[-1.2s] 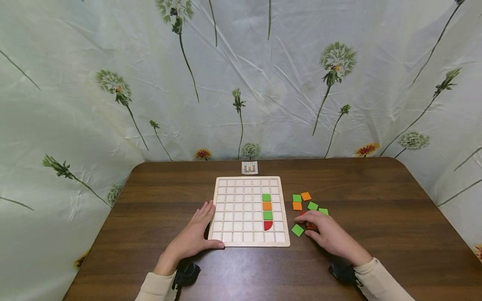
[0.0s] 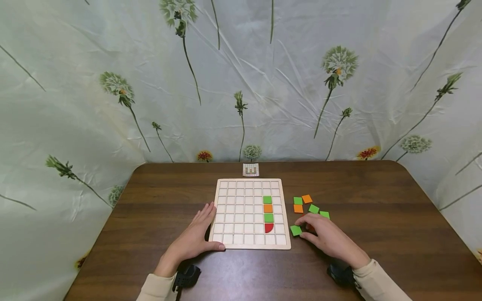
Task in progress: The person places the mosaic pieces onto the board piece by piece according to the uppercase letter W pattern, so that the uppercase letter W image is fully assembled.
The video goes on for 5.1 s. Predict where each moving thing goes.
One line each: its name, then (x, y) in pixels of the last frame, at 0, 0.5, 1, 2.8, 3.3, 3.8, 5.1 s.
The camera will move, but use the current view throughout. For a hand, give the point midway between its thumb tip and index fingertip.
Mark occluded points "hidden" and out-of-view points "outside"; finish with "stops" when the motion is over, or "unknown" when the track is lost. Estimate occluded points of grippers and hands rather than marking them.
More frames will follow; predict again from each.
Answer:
green square tile: (296, 231) (286, 228) (273, 225) (259, 228) stops
right hand: (296, 233) (287, 231) (273, 229) (259, 231) (259, 231) (262, 229) (307, 230)

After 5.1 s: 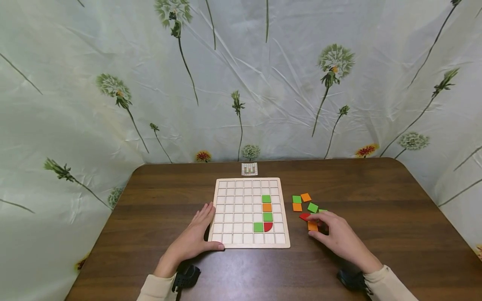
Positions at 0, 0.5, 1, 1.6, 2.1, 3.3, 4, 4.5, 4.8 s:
orange square tile: (313, 226) (313, 226) (312, 226) (312, 230) (310, 228) (284, 223) (268, 224) (258, 226) (254, 226)
right hand: (306, 229) (310, 232) (312, 231) (311, 233) (309, 232) (282, 226) (266, 227) (257, 229) (253, 229)

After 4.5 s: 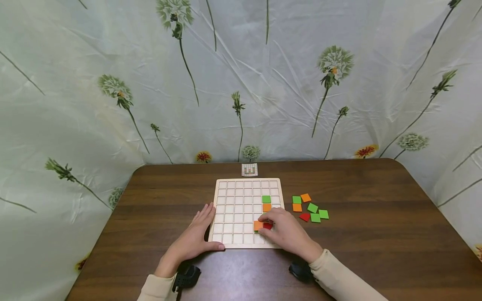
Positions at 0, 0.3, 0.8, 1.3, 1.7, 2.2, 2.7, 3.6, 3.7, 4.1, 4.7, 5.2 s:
orange square tile: (258, 226) (254, 226) (250, 227) stops
right hand: (257, 229) (254, 229) (249, 229) (248, 230) (247, 229) (253, 226) (272, 219) (306, 220) (308, 220) (311, 220) (314, 222) (315, 223)

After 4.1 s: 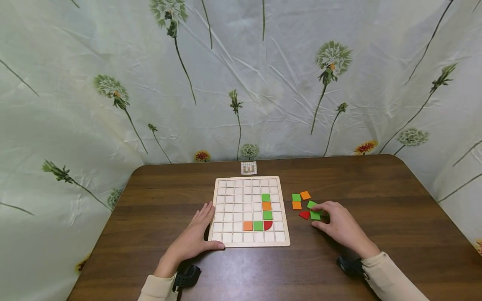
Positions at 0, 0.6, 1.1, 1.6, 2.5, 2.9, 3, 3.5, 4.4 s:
green square tile: (315, 216) (315, 218) (315, 219) (310, 213) (291, 212) (281, 213) (280, 213) (270, 213) (253, 211)
right hand: (311, 218) (314, 219) (314, 221) (309, 216) (290, 215) (280, 216) (278, 216) (267, 215) (249, 214)

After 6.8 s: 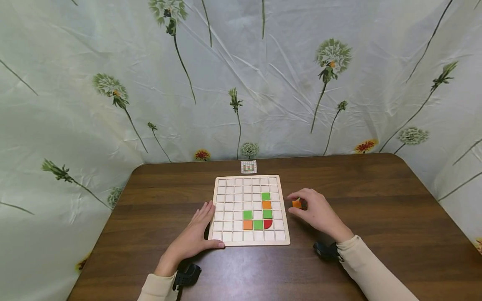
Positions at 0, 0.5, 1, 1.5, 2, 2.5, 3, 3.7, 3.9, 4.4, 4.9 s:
orange square tile: (297, 204) (297, 204) (297, 204) (294, 204) (292, 205) (292, 205) (289, 202) (279, 200) (275, 201) (265, 203) (257, 203)
right hand: (287, 206) (297, 207) (296, 206) (293, 207) (291, 207) (291, 207) (289, 205) (277, 204) (273, 204) (262, 205) (254, 206)

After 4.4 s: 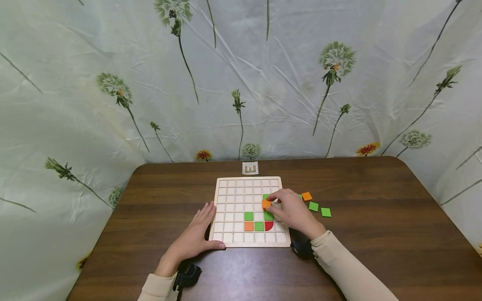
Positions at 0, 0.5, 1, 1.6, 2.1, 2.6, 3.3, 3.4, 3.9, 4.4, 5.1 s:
orange square tile: (267, 204) (258, 204) (253, 207) stops
right hand: (264, 207) (256, 208) (250, 209) (248, 208) (246, 208) (247, 207) (266, 207) (270, 208) (292, 210) (311, 212) (323, 213)

